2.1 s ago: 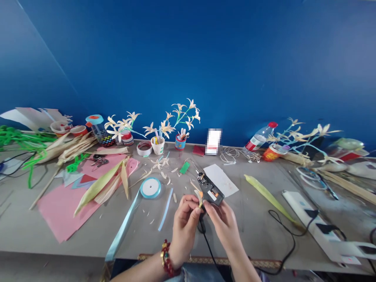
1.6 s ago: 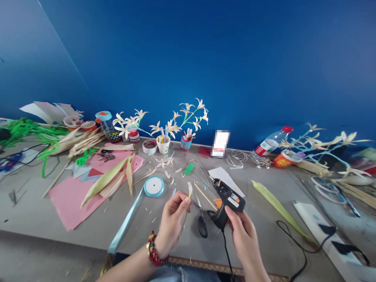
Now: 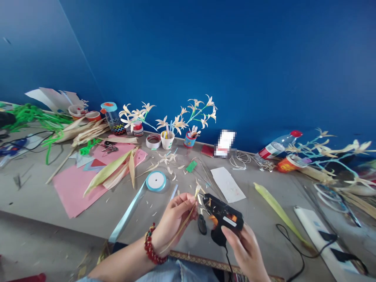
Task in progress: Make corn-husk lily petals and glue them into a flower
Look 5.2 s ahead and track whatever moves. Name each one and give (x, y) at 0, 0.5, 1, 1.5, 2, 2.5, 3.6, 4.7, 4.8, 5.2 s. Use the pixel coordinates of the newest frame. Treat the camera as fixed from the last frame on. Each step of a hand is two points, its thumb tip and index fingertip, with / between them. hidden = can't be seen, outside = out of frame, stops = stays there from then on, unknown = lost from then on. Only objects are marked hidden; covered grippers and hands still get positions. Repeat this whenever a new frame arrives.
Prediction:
black hot glue gun: (223, 215) (222, 212) (221, 211) (228, 212) (243, 204) (234, 205) stops
corn-husk lily with thin stem: (197, 195) (196, 194) (196, 194) (192, 194) (152, 178) (158, 187) (170, 177) (183, 181) (185, 182) (194, 186)
left hand: (196, 197)/(196, 207) (197, 198)/(196, 207) (195, 198)/(196, 207) (191, 198)/(191, 207) (149, 185)/(149, 194) (156, 187)/(155, 198) (170, 180)/(168, 190) (183, 185)/(182, 193) (185, 185)/(183, 194) (192, 190)/(192, 199)
right hand: (222, 226)/(216, 219) (222, 223)/(216, 217) (221, 223)/(216, 217) (227, 222)/(223, 219) (241, 209)/(242, 205) (232, 210)/(229, 199) (188, 194)/(185, 195) (197, 200)/(196, 202) (200, 197)/(200, 200) (202, 188)/(202, 189)

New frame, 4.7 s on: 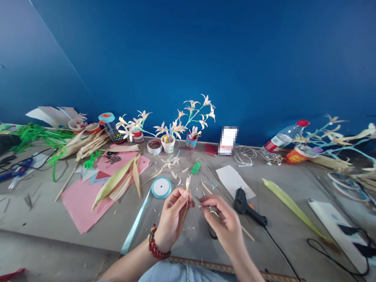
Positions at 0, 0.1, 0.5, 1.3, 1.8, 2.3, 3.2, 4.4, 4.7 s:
corn-husk lily with thin stem: (187, 188) (190, 189) (199, 193) (201, 196) (201, 195) (199, 194) (196, 199) stops
left hand: (188, 193)/(187, 201) (189, 193)/(189, 202) (198, 198)/(198, 207) (200, 199)/(201, 209) (200, 200)/(200, 209) (198, 199)/(199, 210) (191, 204)/(197, 208) (194, 205)/(197, 210) (193, 206)/(197, 211)
right hand: (204, 206)/(203, 208) (207, 204)/(207, 207) (207, 195)/(207, 196) (204, 194)/(207, 196) (203, 193)/(207, 198) (207, 195)/(208, 196) (200, 207)/(195, 207) stops

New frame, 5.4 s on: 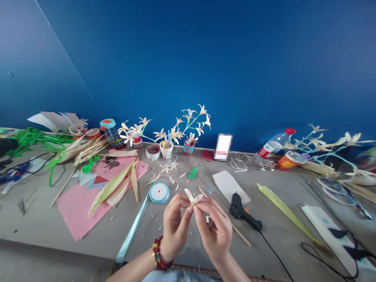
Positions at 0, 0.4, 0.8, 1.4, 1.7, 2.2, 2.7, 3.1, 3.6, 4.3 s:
right hand: (199, 209)/(193, 209) (198, 207)/(194, 208) (202, 208)/(196, 205) (192, 210)/(189, 212) (190, 210)/(188, 211) (197, 211)/(196, 212) (196, 211)/(195, 215) (197, 211)/(195, 215) (198, 211)/(198, 218) (195, 209)/(195, 211)

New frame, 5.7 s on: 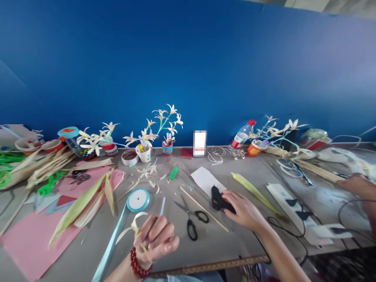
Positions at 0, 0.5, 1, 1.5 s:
black hot glue gun: (220, 201) (233, 186) (225, 205) (183, 226)
corn-husk lily with thin stem: (136, 229) (137, 226) (153, 218) (152, 223)
left hand: (140, 232)/(144, 249) (146, 225)/(146, 242) (154, 221)/(157, 233) (156, 229)/(160, 237)
right hand: (227, 207)/(221, 199) (236, 189)/(226, 193) (212, 208)/(208, 217) (177, 239)/(182, 238)

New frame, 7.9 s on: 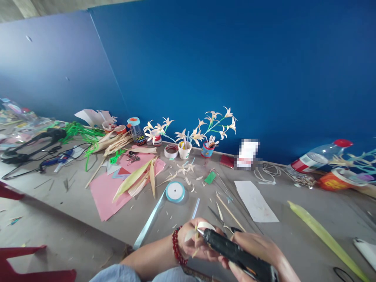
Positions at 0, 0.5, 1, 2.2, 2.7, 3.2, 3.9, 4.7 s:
black hot glue gun: hidden hidden (295, 256) (265, 226) stops
corn-husk lily with thin stem: hidden hidden (195, 224) (201, 234) (200, 236) (198, 239) (206, 245) (222, 258)

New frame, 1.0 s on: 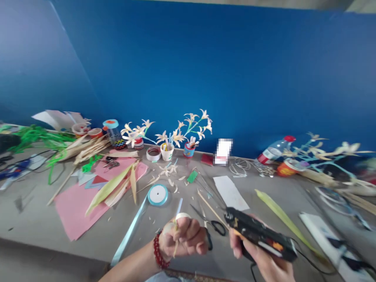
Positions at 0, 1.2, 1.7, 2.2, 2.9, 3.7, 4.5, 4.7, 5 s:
black hot glue gun: (258, 235) (238, 214) stops
corn-husk lily with thin stem: (176, 223) (181, 232) (180, 234) (180, 238) (187, 241) (201, 251) (204, 237) (202, 229) (199, 223)
right hand: (237, 231)/(236, 237) (185, 235)/(185, 228) (185, 232)/(185, 236) (183, 235)/(187, 241) (188, 239)/(191, 244) (201, 255)/(199, 247) (207, 242)/(201, 221) (213, 224)/(210, 212) (206, 227)/(204, 226)

